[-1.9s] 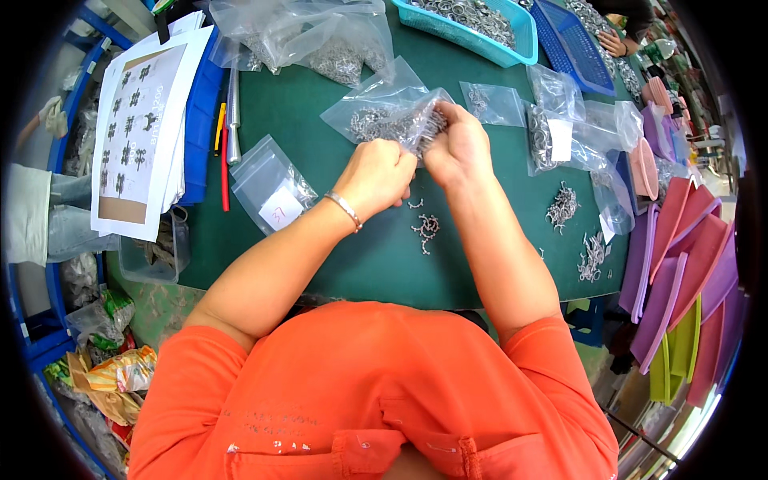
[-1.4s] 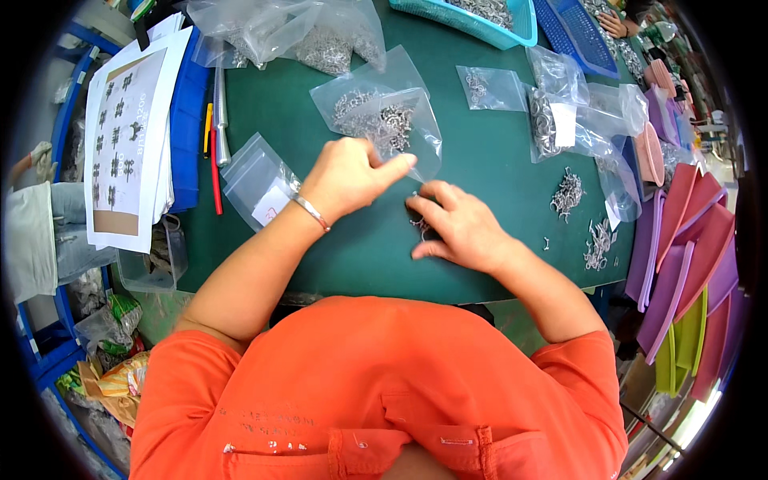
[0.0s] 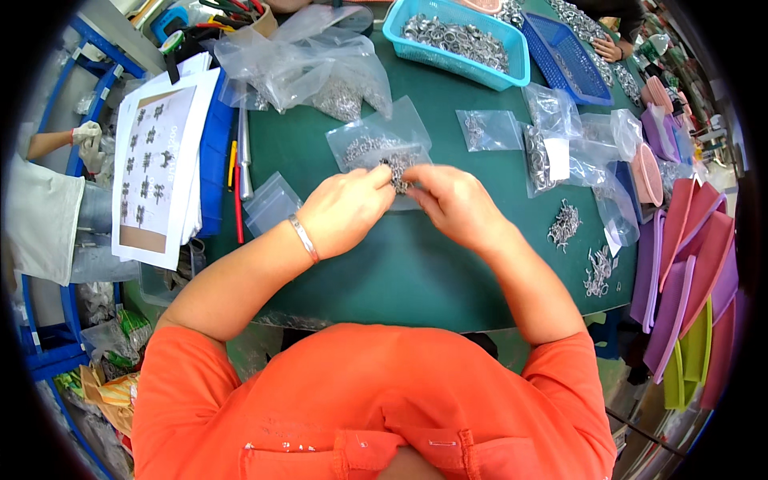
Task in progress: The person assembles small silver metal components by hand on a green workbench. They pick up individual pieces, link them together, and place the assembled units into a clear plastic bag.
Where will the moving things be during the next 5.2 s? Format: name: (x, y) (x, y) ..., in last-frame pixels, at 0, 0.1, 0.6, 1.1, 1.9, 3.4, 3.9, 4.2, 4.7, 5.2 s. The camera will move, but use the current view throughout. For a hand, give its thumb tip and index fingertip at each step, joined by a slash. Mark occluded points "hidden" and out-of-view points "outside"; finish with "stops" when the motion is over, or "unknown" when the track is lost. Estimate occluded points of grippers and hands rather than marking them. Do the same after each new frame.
clear plastic bag of metal parts: (382, 149) (385, 148) (381, 151) (453, 88) (348, 82) (372, 118) stops
pile of curved silver metal pieces: (564, 224) (564, 224) (564, 224) (564, 224) (564, 224) (562, 224) (460, 217) (417, 259) (420, 271) (409, 265)
left hand: (374, 205)/(377, 198) (364, 201)/(366, 196) (343, 140)/(327, 132) (332, 152)/(321, 133) (320, 78)/(311, 79) (284, 138)/(266, 115) (317, 163)/(306, 134) (371, 217)/(375, 191) (408, 286)/(417, 265) (393, 323)/(393, 248)
right hand: (409, 194)/(414, 182) (423, 200)/(425, 188) (422, 151)/(464, 62) (493, 51)/(473, 60) (369, 63)/(377, 60) (577, 207)/(579, 201) (440, 240)/(447, 225) (459, 236)/(461, 226) (451, 248)/(455, 237) (544, 257)/(563, 247)

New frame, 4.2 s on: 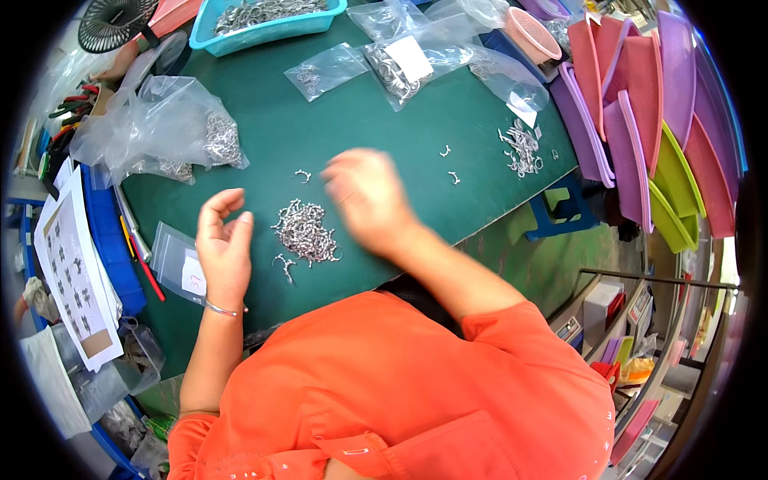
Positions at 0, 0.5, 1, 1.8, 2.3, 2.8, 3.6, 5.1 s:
pile of curved silver metal pieces: (305, 232) (315, 241) (304, 241) (267, 221) stops
curved silver metal piece: hidden hidden hidden hidden (305, 245) (316, 265) (316, 277) (315, 287)
left hand: (246, 216)/(238, 191) (319, 261)/(312, 237) (326, 303)/(278, 234) (267, 267)/(263, 249) (264, 244)/(278, 229) (306, 271)/(304, 262) (312, 286)/(297, 272) (310, 292)/(310, 286)
right hand: (335, 188)/(332, 177) (339, 204)/(336, 191) (449, 163)/(467, 143) (315, 250)/(290, 243) (318, 251)/(313, 244) (324, 259)/(326, 257) (328, 276)/(325, 255) (342, 233)/(336, 229)

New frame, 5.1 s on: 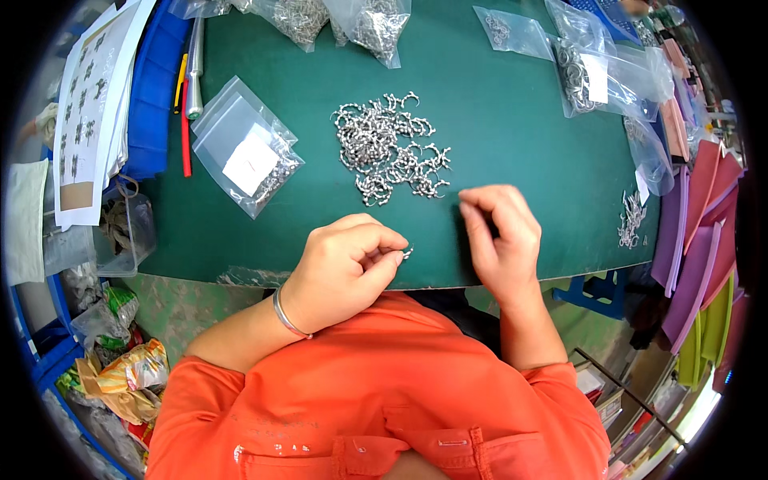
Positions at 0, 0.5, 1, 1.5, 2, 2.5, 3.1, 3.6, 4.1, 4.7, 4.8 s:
curved silver metal piece: hidden (446, 196) (432, 228) (430, 237) (449, 238) stops
left hand: (395, 256)/(399, 249) (398, 244)/(404, 227) (416, 232)/(418, 213) (411, 244)/(410, 239) (397, 257)/(404, 246) (395, 235)/(394, 224) (401, 220)/(404, 215) (382, 201)/(395, 191) (362, 178)/(395, 167) (384, 189)/(405, 187) (383, 189)/(403, 188)
right hand: (466, 206)/(466, 199) (458, 203)/(462, 194) (430, 234)/(445, 227) (435, 240)/(454, 217) (461, 235)/(463, 227) (441, 213)/(447, 205) (469, 199)/(468, 191) (456, 208)/(460, 197) (458, 196)/(461, 186) (487, 54)/(478, 53) (497, 30)/(488, 30)

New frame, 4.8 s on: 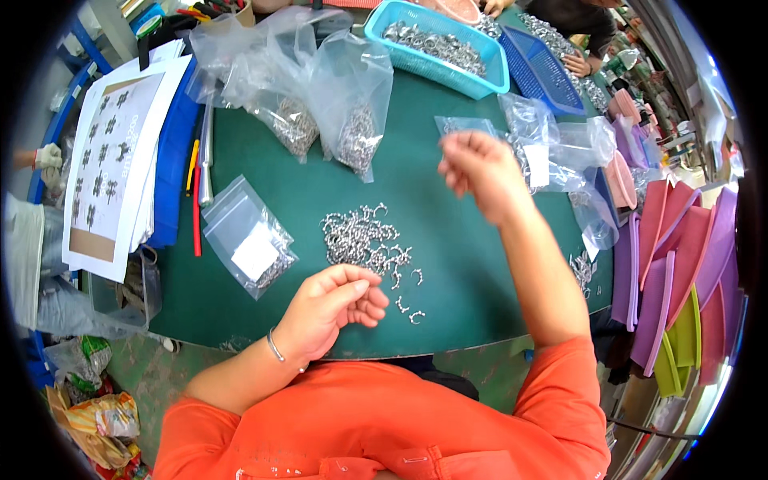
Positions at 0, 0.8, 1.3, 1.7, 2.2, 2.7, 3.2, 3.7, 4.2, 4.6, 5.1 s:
left hand: (360, 281)/(376, 280) (368, 296)/(379, 283) (382, 320)/(385, 312) (376, 330)/(381, 317) (371, 334)/(374, 321) (369, 326)/(372, 316) (369, 326)/(374, 317) (371, 325)/(372, 317) (367, 325)/(368, 303) (366, 329)/(367, 324) (375, 315)/(378, 305)
right hand: (452, 145)/(445, 143) (421, 283)/(425, 271) (401, 318)/(411, 292) (397, 326)/(405, 315) (408, 324)/(416, 316) (402, 315)/(405, 309) (395, 325)/(401, 307) (387, 322)/(397, 304) (388, 324)/(397, 311) (410, 288)/(405, 282) (405, 308)/(415, 295)

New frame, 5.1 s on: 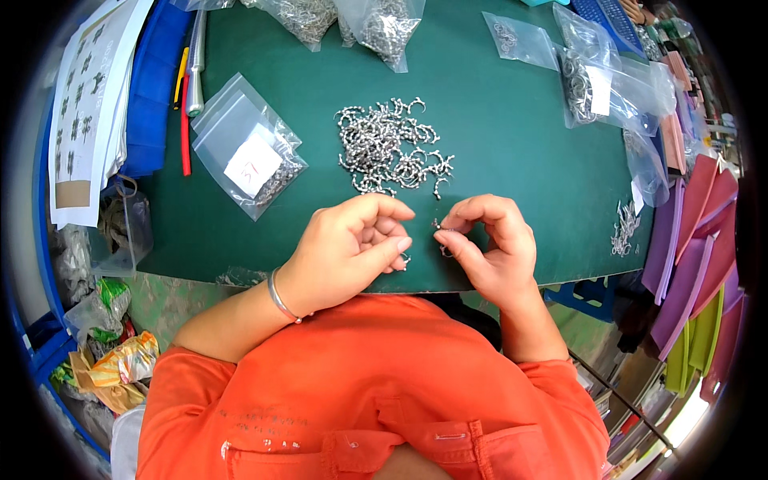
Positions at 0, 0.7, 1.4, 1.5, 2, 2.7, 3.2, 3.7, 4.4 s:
left hand: (403, 239)/(407, 226) (405, 247)/(404, 237) (399, 264)/(400, 259) (398, 263)/(400, 257) (402, 233)/(410, 211) (408, 243)/(410, 234) (397, 252)/(405, 245) (393, 245)/(399, 236) (403, 242)/(399, 225)
right hand: (440, 232)/(455, 217) (432, 246)/(429, 235) (450, 211)/(458, 205) (442, 200)/(451, 193) (445, 222)/(446, 221) (436, 247)/(455, 231) (445, 253)/(446, 243) (436, 194)/(445, 186) (421, 236)/(434, 227)

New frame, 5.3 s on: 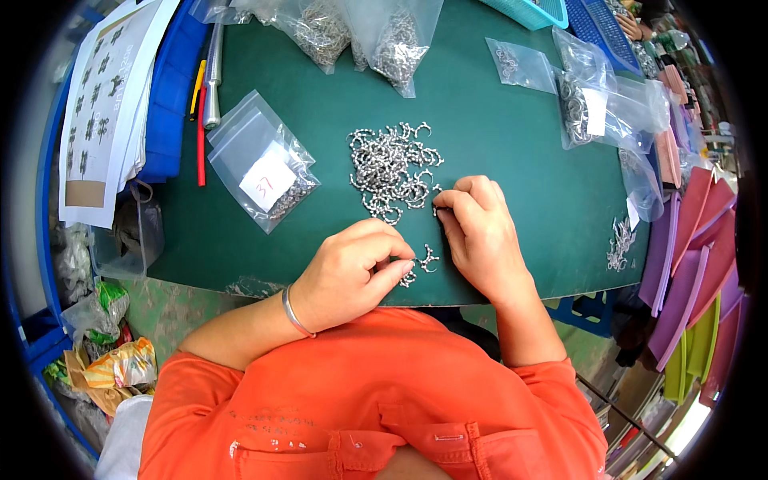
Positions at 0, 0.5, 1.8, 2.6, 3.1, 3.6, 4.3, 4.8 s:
left hand: (404, 263)/(407, 256) (406, 264)/(408, 257) (405, 233)/(402, 210) (382, 241)/(387, 230) (389, 271)/(393, 265) (388, 262)/(393, 254) (403, 268)/(405, 246) (405, 243)/(408, 231)
right hand: (444, 213)/(443, 200) (451, 226)/(453, 216) (425, 241)/(428, 225) (428, 250)/(432, 238) (454, 224)/(452, 209) (536, 18)/(536, 5) (441, 213)/(445, 207) (424, 249)/(425, 235)

